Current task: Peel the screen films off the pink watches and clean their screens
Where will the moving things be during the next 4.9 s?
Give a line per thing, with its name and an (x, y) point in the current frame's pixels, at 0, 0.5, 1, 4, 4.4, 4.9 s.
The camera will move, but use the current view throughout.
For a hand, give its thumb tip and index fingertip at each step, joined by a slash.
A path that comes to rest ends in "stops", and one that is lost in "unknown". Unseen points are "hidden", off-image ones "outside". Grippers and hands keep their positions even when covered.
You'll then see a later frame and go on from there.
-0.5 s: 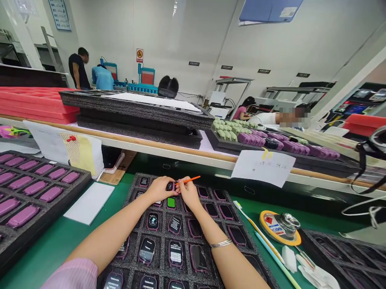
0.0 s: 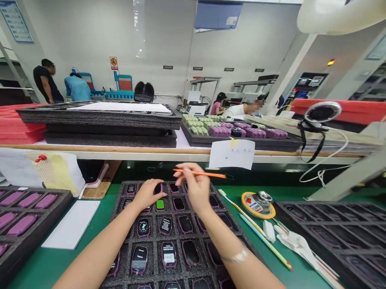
orange stick tool: (200, 173) (176, 187) (189, 188) outside (188, 190) (183, 191)
left hand: (166, 194)/(164, 183) (166, 192)/(164, 183) (166, 192)/(165, 191) (167, 211)/(169, 202) (165, 211)/(168, 206) (166, 214)/(166, 197)
right hand: (185, 167)/(177, 170) (165, 184)/(167, 192) (171, 186)/(170, 187) outside (171, 192)/(171, 199) (169, 191)/(173, 196)

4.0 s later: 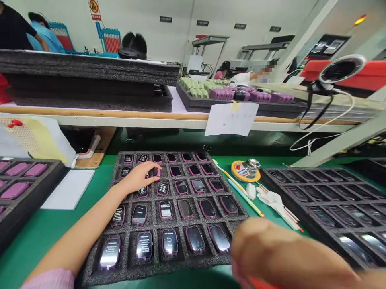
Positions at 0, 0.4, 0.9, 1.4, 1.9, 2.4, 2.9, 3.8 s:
orange stick tool: (259, 283) (179, 154) (175, 159) (173, 160) (189, 159) (182, 173) (179, 174) (188, 192)
pink smartwatch: (154, 172) (151, 172) (149, 167) (150, 167) (161, 165) stops
left hand: (159, 177)/(161, 169) (158, 178)/(160, 173) (158, 180)/(158, 165) (159, 179)/(158, 166) (171, 200)/(170, 192) (164, 198)/(163, 189) (164, 199)/(161, 182) (166, 220)/(167, 213)
right hand: (288, 271)/(241, 261) (162, 156)/(163, 164) (162, 159)/(166, 163) (158, 161)/(164, 165) (175, 158)/(176, 163) (168, 174)/(172, 177) (165, 178)/(168, 182) (171, 193)/(173, 197)

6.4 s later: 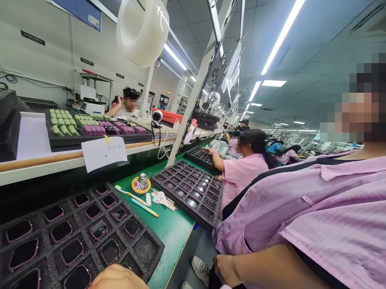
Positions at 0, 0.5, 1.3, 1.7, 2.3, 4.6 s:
orange stick tool: hidden hidden (98, 244) (91, 254) outside outside

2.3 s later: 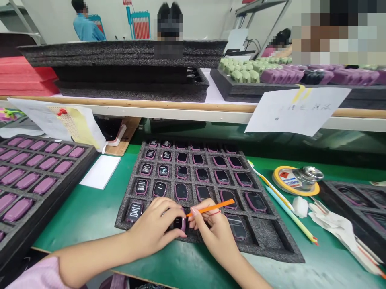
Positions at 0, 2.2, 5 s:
orange stick tool: (211, 208) (190, 211) (152, 192)
pink smartwatch: (179, 223) (186, 221) (186, 221)
pink smartwatch: (134, 211) hidden (130, 203)
left hand: (184, 232)/(185, 217) (167, 237)/(162, 220) (131, 217)/(135, 211)
right hand: (191, 207)/(191, 214) (172, 213)/(174, 216) (137, 194)/(142, 194)

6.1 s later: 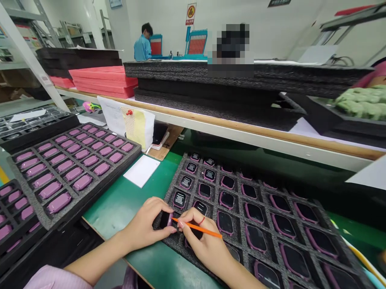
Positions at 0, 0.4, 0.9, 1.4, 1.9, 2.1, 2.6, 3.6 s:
orange stick tool: (198, 228) (218, 188) (207, 197) (205, 199) (227, 194) (236, 198) (233, 201) (253, 194)
left hand: (176, 229)/(172, 215) (194, 217)/(188, 202) (182, 209)/(181, 200) (180, 209)/(180, 184) (195, 213)/(197, 199) (210, 230)/(209, 215) (202, 218)/(203, 207) (214, 199)/(211, 189)
right hand: (180, 220)/(182, 231) (203, 183)/(201, 185) (191, 191)/(195, 196) (190, 193)/(193, 199) (209, 188)/(211, 193) (225, 190)/(221, 194) (217, 195)/(218, 200) (240, 185)/(238, 188)

